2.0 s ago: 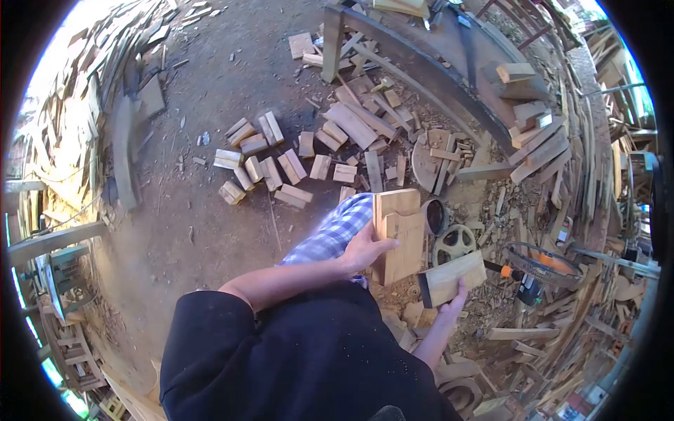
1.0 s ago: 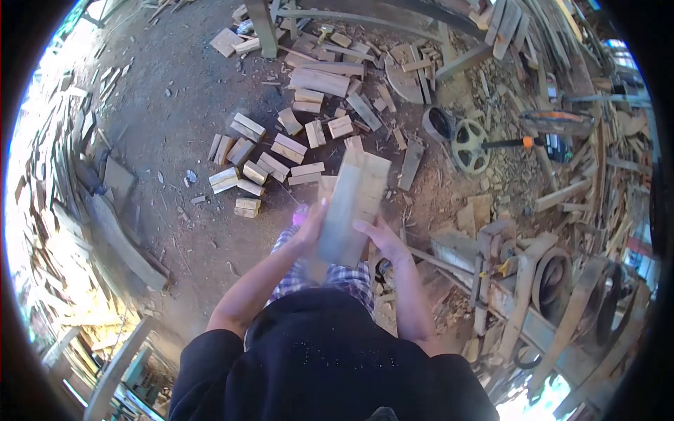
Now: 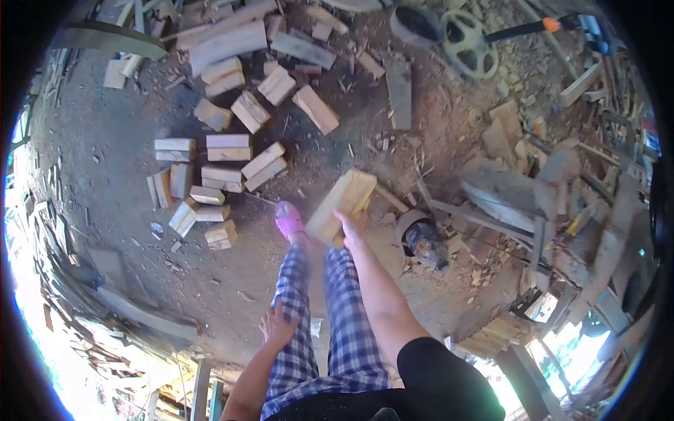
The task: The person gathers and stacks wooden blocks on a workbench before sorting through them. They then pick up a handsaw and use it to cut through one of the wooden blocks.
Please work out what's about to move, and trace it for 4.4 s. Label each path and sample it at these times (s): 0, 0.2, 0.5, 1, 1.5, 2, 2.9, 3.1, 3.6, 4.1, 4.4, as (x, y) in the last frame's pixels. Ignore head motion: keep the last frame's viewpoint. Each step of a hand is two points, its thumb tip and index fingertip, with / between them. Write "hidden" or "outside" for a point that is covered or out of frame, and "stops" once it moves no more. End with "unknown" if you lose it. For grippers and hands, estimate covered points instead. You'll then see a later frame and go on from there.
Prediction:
stack of light wooden boards: (348, 212) (345, 178) (338, 160) stops
pale wooden board: (337, 204) (335, 174) (330, 155) stops
left hand: (297, 317)/(280, 300) (293, 311)/(280, 296) (289, 305)/(278, 292) (298, 311)/(287, 301) (315, 336)/(307, 322) (312, 370)/(307, 357) (299, 344)/(299, 335) (314, 352)/(313, 342) (367, 376)/(365, 367) (391, 368)/(386, 364) (413, 397)/(410, 393)
right hand: (334, 211)/(358, 204) (331, 180)/(362, 178) (318, 165)/(352, 156) (335, 267)/(342, 251) (383, 303)/(384, 305) (406, 330)/(410, 332) (408, 374)/(408, 371) (400, 389)/(400, 381) (399, 395)/(400, 388) (413, 387)/(412, 383) (426, 377)/(425, 374)

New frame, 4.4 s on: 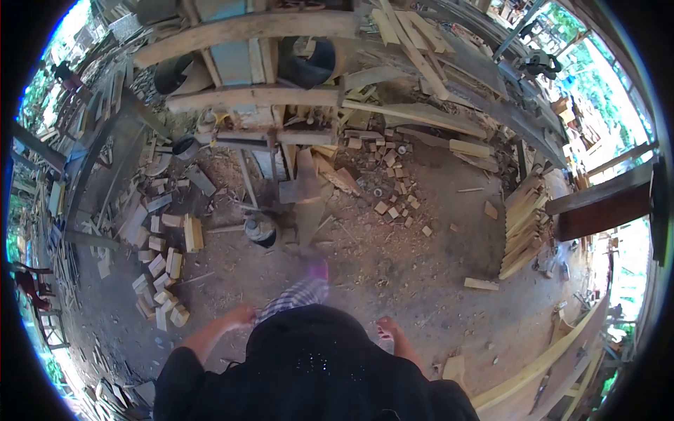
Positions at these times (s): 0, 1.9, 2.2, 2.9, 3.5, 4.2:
left hand: (254, 322)/(253, 320) (332, 396)/(333, 391) (366, 377)/(363, 373) (320, 391)/(320, 389) (308, 402)/(310, 401) (255, 392)/(257, 391)
right hand: (375, 325)/(375, 325) (424, 289)/(423, 289) (429, 272)/(429, 275) (385, 290)/(387, 292) (309, 305)/(311, 303) (217, 297)/(219, 295)

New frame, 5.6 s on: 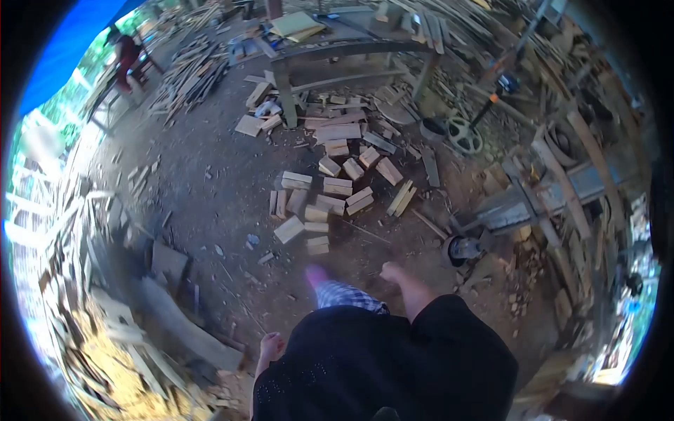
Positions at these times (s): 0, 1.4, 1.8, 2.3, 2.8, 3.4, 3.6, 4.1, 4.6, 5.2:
left hand: (277, 333)/(277, 333) (174, 178)/(175, 178) (179, 128)/(180, 130) (161, 120)/(162, 121) (173, 84)/(173, 86) (192, 53)/(190, 55) (196, 51)/(194, 53) (206, 41)/(209, 43) (235, 23)/(239, 25) (273, 16)/(274, 19)
right hand: (377, 275)/(381, 275) (235, 173)/(243, 179) (247, 123)/(251, 126) (216, 90)/(219, 93) (208, 63)/(211, 65) (220, 43)/(224, 44) (224, 42)/(227, 44) (228, 34)/(230, 37) (249, 26)/(251, 28) (265, 23)/(266, 26)

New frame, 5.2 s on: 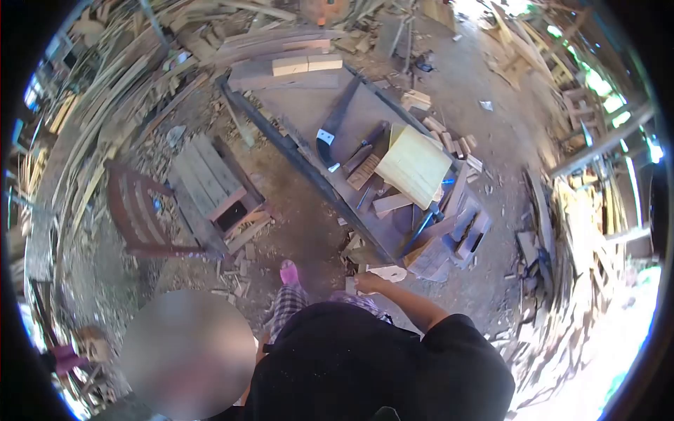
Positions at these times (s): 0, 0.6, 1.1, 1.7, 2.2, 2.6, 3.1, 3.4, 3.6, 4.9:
dark-topped wooden block stack: (430, 260) (430, 260) (430, 260) (430, 260) (441, 252) (447, 246) (451, 236) (453, 230) (455, 225) (464, 194)
left hand: (266, 328)/(267, 325) (229, 274)/(231, 276) (239, 260)/(239, 258) (277, 194)/(276, 194) (276, 181)/(274, 181) (278, 177)/(277, 177) (279, 174)/(277, 173) stops
right hand: (354, 288)/(356, 284) (318, 263)/(320, 259) (336, 248)/(339, 246) (412, 231)/(418, 228) (426, 246)/(453, 257) (430, 244)/(455, 259) (427, 245)/(457, 257) (427, 244)/(458, 256) (429, 242)/(458, 257) (425, 248)/(458, 255)

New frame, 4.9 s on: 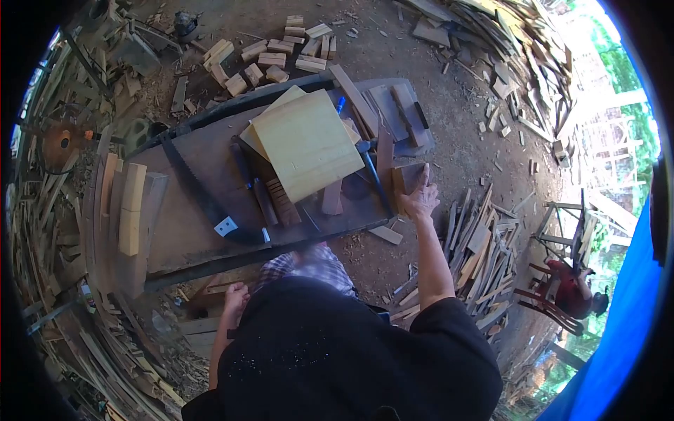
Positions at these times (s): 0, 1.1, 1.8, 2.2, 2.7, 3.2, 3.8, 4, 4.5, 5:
thin reddish-brown wooden slat: (384, 158) (380, 159) (380, 165) (394, 158) (381, 114) (383, 120) (381, 111) (372, 116) stops
left hand: (245, 286)/(243, 283) (246, 293)/(244, 291) (245, 296)/(242, 294) (246, 294)/(243, 292) (243, 297)/(241, 295) (244, 296)/(241, 294) (244, 302)/(241, 299) (246, 304)/(243, 301) (246, 289)/(244, 288) (273, 272)/(272, 269)
right hand: (400, 192)/(430, 166) (387, 159)/(391, 152) (380, 173)/(385, 170) (395, 163)/(399, 160) (386, 113)/(390, 109) (389, 120)/(387, 124) (385, 108)/(386, 104) (381, 120)/(386, 114) (428, 155)/(430, 162) (413, 201)/(439, 188)

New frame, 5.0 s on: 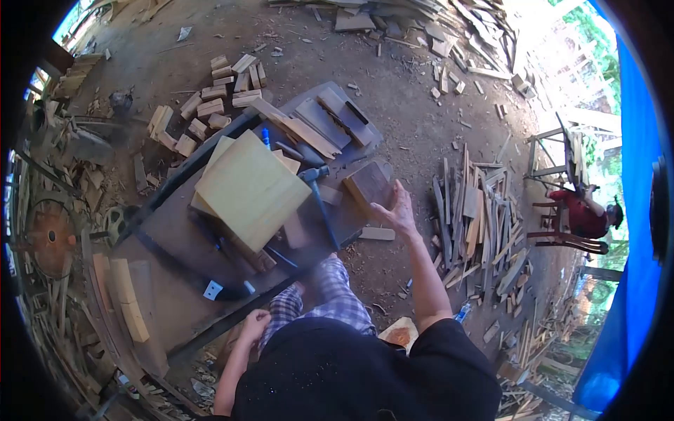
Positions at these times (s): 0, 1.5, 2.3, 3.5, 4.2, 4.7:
dark-topped wooden block stack: (369, 188) (370, 158) (359, 165) (360, 176) (356, 190) (356, 190)
left hand: (270, 317)/(269, 314) (366, 192)/(355, 189) (362, 191)/(348, 184) (357, 190)/(351, 197) (327, 253)/(321, 246) (281, 307)/(281, 301)
right hand: (373, 206)/(397, 181) (383, 184)/(379, 172) (380, 182)/(375, 174) (377, 186)/(375, 177) (387, 176)/(387, 176) (273, 250)/(282, 254)

